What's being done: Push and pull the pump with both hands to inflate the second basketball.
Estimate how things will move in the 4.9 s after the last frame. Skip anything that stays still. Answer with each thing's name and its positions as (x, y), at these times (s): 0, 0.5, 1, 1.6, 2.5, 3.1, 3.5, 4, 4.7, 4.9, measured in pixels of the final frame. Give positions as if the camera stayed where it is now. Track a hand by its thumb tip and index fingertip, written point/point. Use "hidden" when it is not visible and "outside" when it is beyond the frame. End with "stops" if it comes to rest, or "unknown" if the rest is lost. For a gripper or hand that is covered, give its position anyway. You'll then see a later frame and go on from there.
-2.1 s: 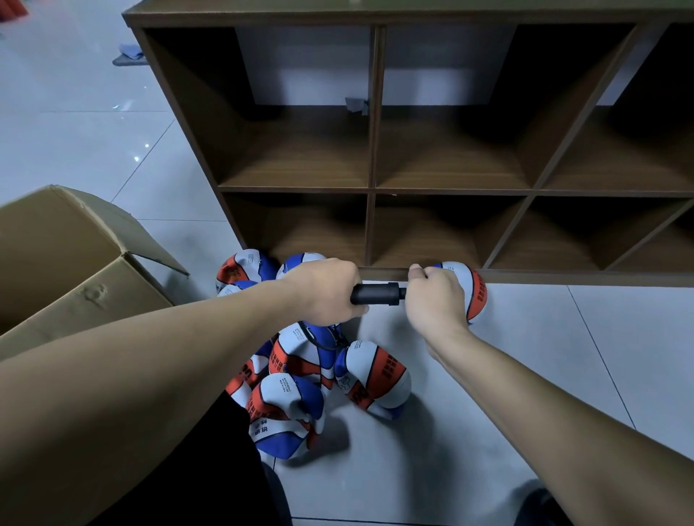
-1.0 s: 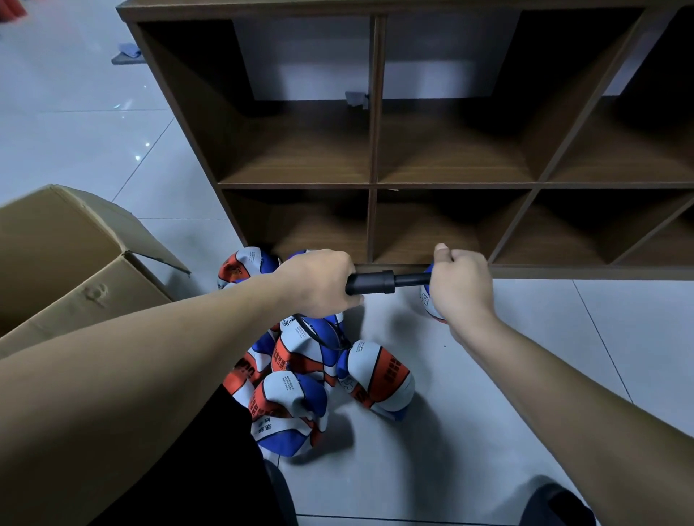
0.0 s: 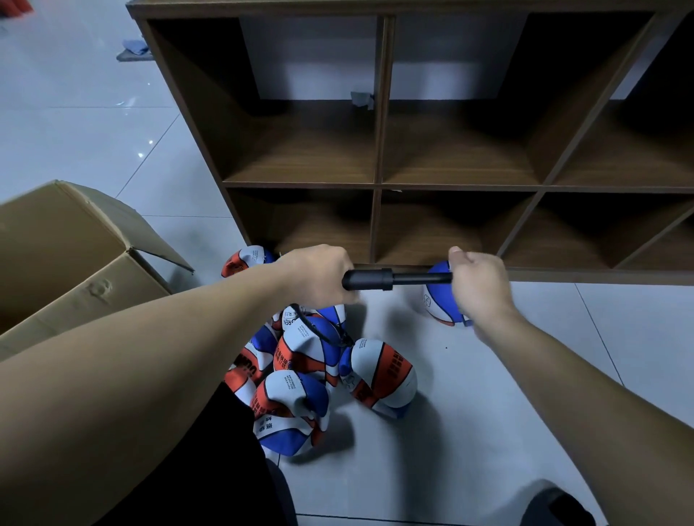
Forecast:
black hand air pump: (378, 279) (386, 280) (389, 283) (378, 291) (390, 298) (376, 291) (384, 292) (390, 290) (375, 286) (378, 283)
left hand: (360, 294)/(336, 292) (367, 285)/(346, 289) (380, 292)/(358, 295) (353, 311)/(329, 305) (389, 307)/(356, 305) (355, 308)/(329, 303) (372, 300)/(343, 298) (389, 299)/(361, 303) (354, 306)/(328, 301) (358, 299)/(332, 296)
right hand: (456, 247)/(468, 278) (455, 249)/(455, 283) (429, 247)/(425, 283) (468, 260)/(478, 290) (433, 265)/(425, 298) (463, 270)/(465, 294) (455, 272)/(450, 293) (434, 252)/(427, 286) (460, 249)/(474, 278) (467, 253)/(477, 282)

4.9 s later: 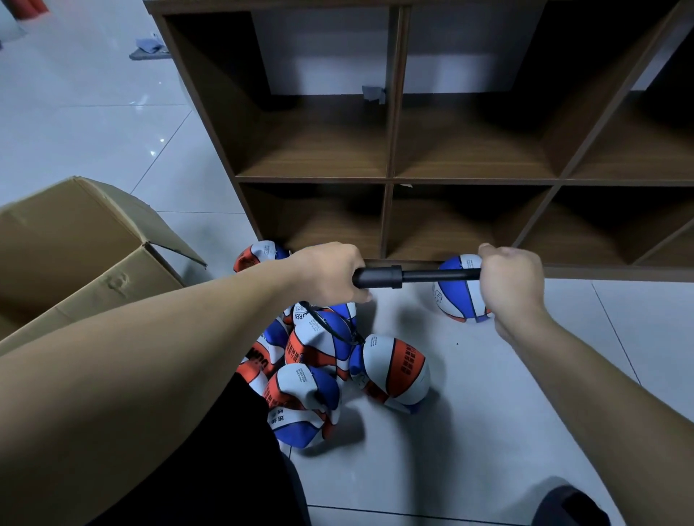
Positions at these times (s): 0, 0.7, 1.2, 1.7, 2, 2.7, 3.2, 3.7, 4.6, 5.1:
black hand air pump: (390, 277) (402, 279) (393, 283) (395, 285) (397, 284) (393, 280) (392, 292) (399, 292) (392, 288) (396, 295)
left hand: (370, 292)/(345, 289) (396, 287)/(371, 290) (371, 294)/(348, 290) (376, 294)/(351, 294) (386, 292)/(361, 295) (372, 295)/(347, 292) (368, 299)/(350, 299) (382, 296)/(364, 300) (368, 296)/(349, 297) (379, 301)/(360, 303)
right hand: (481, 246)/(492, 276) (447, 244)/(444, 279) (464, 265)/(469, 286) (462, 261)/(450, 287) (447, 248)/(441, 283) (461, 249)/(467, 283) (462, 271)/(461, 296) (441, 256)/(436, 292) (482, 268)/(480, 295) (441, 263)/(440, 298)

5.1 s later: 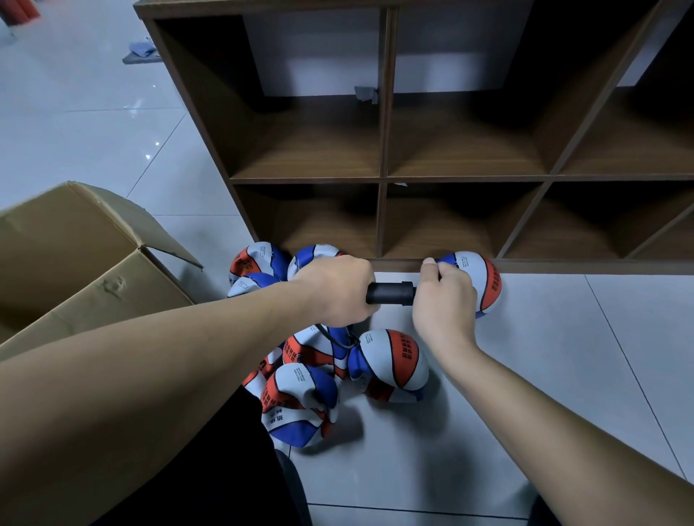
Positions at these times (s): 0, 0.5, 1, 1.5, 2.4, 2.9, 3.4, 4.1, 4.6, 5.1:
black hand air pump: (390, 293) (393, 289) (383, 292) (391, 297) (382, 287) (387, 296) (388, 292) (384, 293) (388, 291) (376, 293)
left hand: (374, 299)/(356, 301) (377, 303)/(354, 302) (358, 301)/(340, 299) (377, 303)/(357, 306) (355, 297)/(337, 296) (371, 303)/(350, 305) (373, 302)/(352, 303) (361, 298)/(343, 299) (380, 302)/(357, 304) (348, 307)/(327, 302)
right hand: (434, 260)/(433, 295) (435, 257)/(440, 291) (463, 276)/(465, 297) (437, 266)/(432, 298) (469, 275)/(473, 295) (437, 269)/(435, 298) (430, 266)/(435, 295) (446, 274)/(447, 298) (424, 257)/(424, 291) (468, 282)/(476, 297)

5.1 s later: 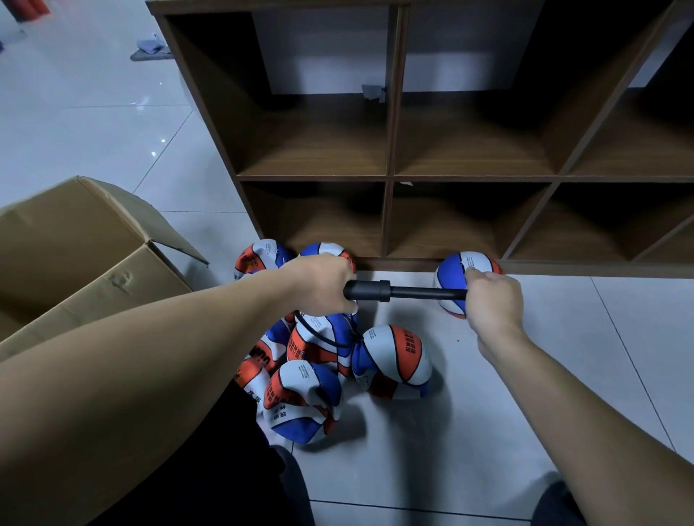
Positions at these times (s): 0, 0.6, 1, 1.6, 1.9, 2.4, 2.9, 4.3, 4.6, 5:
black hand air pump: (382, 291) (390, 298) (394, 293) (388, 291) (389, 298) (394, 294) (383, 291) (385, 291) (386, 300) (391, 304)
left hand: (354, 304)/(333, 299) (375, 303)/(356, 306) (382, 300)/(362, 303) (364, 296)/(344, 295) (371, 303)/(353, 305) (380, 301)/(361, 303) (354, 297)/(339, 296) (358, 298)/(340, 296) (363, 301)/(346, 302) (378, 306)/(358, 309)
right hand: (475, 280)/(483, 296) (437, 270)/(436, 300) (429, 262)/(432, 293) (466, 281)/(472, 297) (441, 273)/(440, 302) (431, 266)/(435, 298) (474, 286)/(482, 300) (477, 288)/(488, 302) (454, 286)/(455, 305) (434, 280)/(427, 305)

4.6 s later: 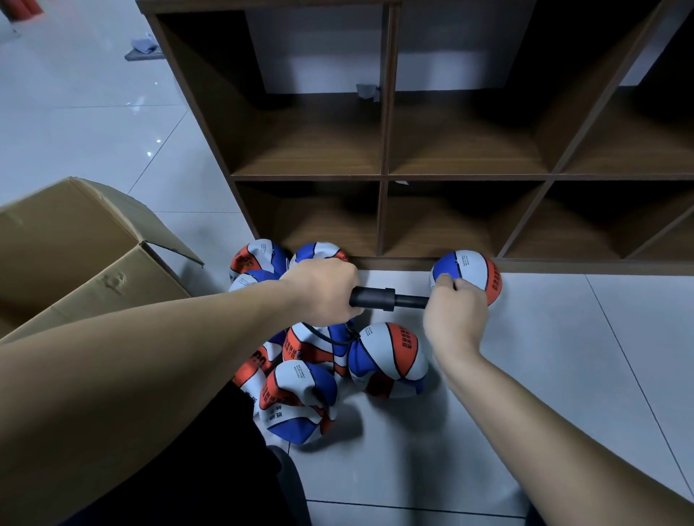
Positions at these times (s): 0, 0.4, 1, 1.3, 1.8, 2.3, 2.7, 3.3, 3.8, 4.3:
left hand: (358, 301)/(341, 302) (372, 306)/(353, 309) (344, 302)/(329, 300) (357, 300)/(339, 300) (370, 309)/(352, 309) (346, 299)/(330, 300) (357, 299)/(339, 298) (373, 305)/(353, 305) (345, 298)/(328, 299) (362, 303)/(346, 306)
right hand: (448, 285)/(449, 305) (428, 279)/(421, 305) (466, 283)/(472, 300) (463, 292)/(468, 304) (423, 287)/(414, 310) (446, 290)/(459, 303) (457, 293)/(463, 305) (423, 273)/(409, 296) (458, 287)/(471, 298) (448, 291)/(449, 305)

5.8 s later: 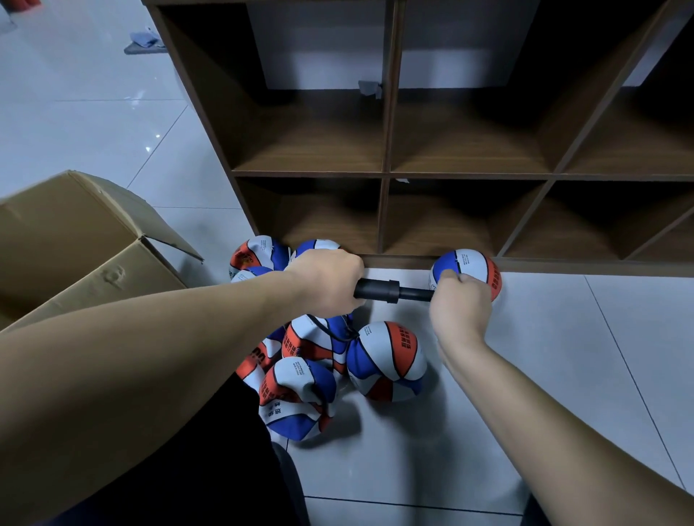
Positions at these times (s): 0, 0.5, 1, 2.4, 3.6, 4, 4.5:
left hand: (360, 291)/(345, 293) (371, 297)/(354, 300) (346, 291)/(334, 292) (371, 310)/(350, 307) (377, 298)/(359, 301) (356, 297)/(337, 296) (362, 292)/(345, 293)
right hand: (451, 285)/(455, 299) (426, 275)/(418, 298) (461, 282)/(471, 295) (427, 271)/(429, 298) (430, 264)/(424, 292) (441, 279)/(454, 292) (458, 281)/(455, 292)

